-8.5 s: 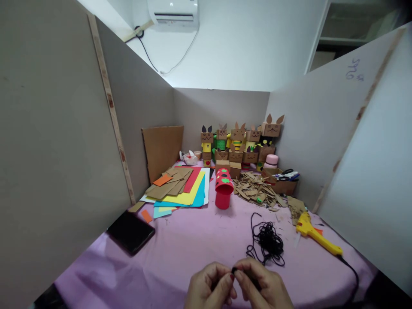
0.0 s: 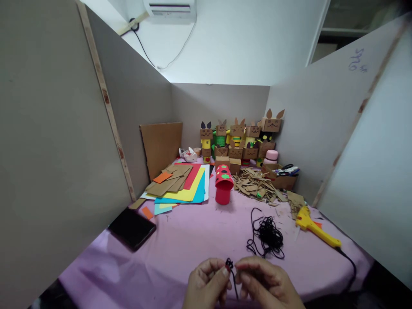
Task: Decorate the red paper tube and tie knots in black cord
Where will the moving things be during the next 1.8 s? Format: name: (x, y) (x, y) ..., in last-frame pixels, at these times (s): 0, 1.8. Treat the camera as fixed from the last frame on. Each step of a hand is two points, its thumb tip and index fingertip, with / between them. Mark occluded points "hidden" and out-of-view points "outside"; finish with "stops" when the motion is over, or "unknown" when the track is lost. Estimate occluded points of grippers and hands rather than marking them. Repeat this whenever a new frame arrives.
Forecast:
left hand: (230, 264)/(226, 274) (231, 270)/(227, 283)
right hand: (242, 272)/(236, 271) (236, 287)/(229, 286)

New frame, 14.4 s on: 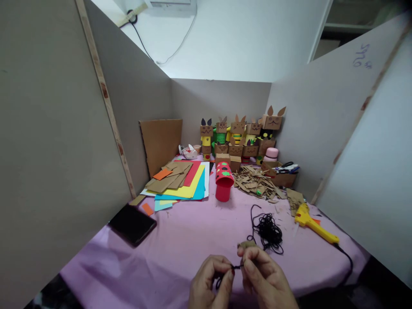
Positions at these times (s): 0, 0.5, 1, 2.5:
short piece of black cord: (234, 268) (231, 266) (231, 264) (237, 278)
right hand: (244, 260)/(243, 267) (247, 268)/(245, 272) unknown

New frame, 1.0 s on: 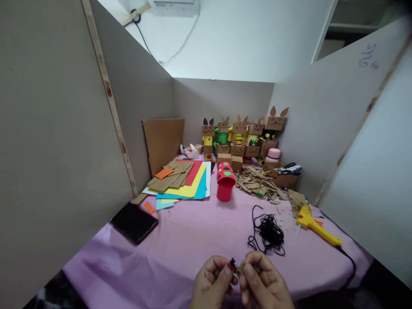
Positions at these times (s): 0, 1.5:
short piece of black cord: (233, 264) (239, 278)
left hand: (232, 267)/(229, 274) (236, 275)/(236, 289)

